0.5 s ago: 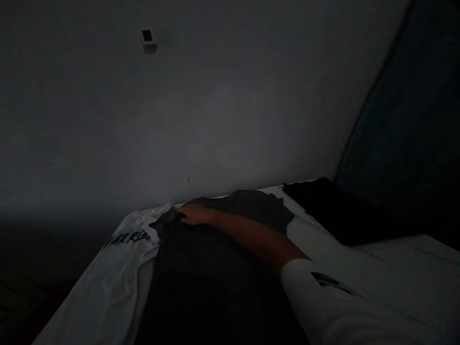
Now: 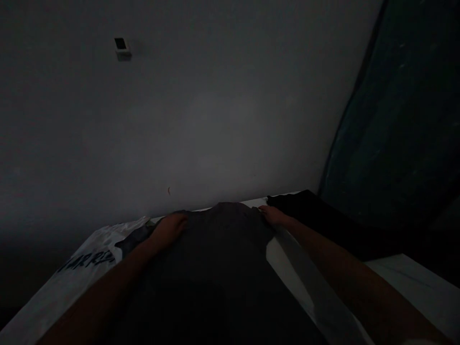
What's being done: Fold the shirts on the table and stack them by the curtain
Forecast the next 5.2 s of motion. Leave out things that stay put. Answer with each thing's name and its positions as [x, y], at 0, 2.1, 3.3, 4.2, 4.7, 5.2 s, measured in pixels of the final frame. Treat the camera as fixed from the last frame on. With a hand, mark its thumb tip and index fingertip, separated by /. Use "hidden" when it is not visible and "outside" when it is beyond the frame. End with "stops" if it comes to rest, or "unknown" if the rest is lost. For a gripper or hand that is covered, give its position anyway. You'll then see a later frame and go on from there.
dark gray T-shirt: [208, 268] [211, 251] [213, 256] [209, 263] [208, 300] [218, 319]
right hand: [262, 212]/[257, 210] [261, 222]/[266, 214] [278, 236]/[279, 234] unknown

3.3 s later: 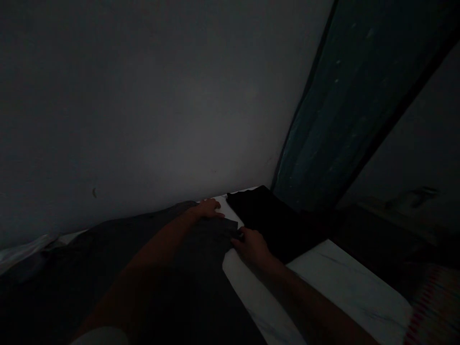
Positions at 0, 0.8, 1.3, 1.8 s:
dark gray T-shirt: [158, 278] [149, 293] outside outside
left hand: [219, 216]/[218, 210] [236, 217]/[232, 216] [233, 224]/[230, 228] [235, 216]/[231, 219]

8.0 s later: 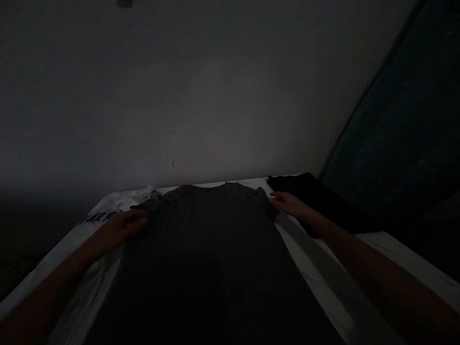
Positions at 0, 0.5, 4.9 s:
dark gray T-shirt: [210, 254] [211, 234] [231, 264]
right hand: [267, 200]/[269, 198] [247, 187]/[249, 187] [219, 192]/[219, 186]

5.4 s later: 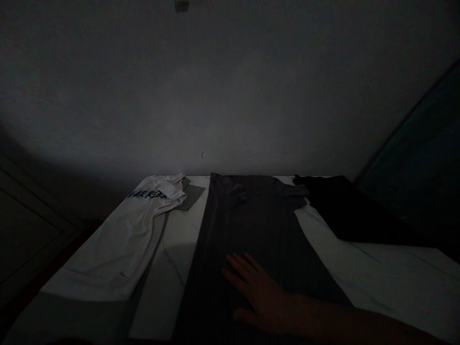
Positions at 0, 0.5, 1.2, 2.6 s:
dark gray T-shirt: [252, 244] [250, 244] [245, 223] [243, 222]
right hand: [235, 326]/[221, 276] [226, 311]/[215, 264] [234, 192]/[236, 195] [236, 191]/[234, 188]

